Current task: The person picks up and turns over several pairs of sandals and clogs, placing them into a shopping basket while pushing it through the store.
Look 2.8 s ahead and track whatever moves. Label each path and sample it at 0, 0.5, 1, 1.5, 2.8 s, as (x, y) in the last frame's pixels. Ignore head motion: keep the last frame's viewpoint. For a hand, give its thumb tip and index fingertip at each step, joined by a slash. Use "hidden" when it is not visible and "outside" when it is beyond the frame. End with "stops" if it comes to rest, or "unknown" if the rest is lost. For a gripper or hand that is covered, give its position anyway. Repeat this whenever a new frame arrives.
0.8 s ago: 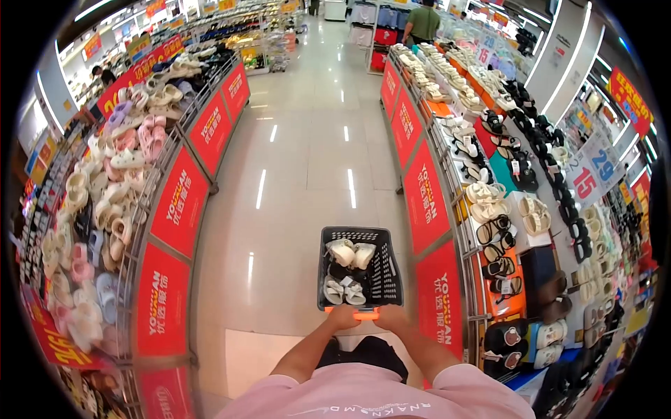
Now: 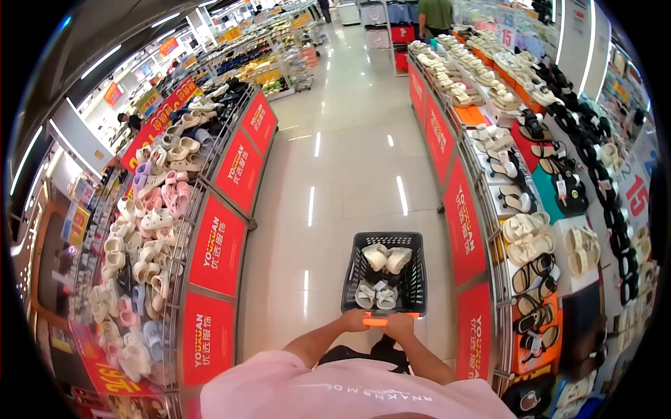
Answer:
black shopping basket with orange handle: (385, 275) (382, 242) (372, 208) (381, 169) (385, 134)
left hand: (367, 330)/(364, 326) (372, 292)/(369, 290) (377, 252)/(375, 252) (375, 207)/(372, 208) (378, 150)/(376, 153)
right hand: (386, 328)/(390, 325) (387, 291)/(394, 290) (393, 250)/(400, 250) (390, 204)/(394, 205) (385, 154)/(385, 160)

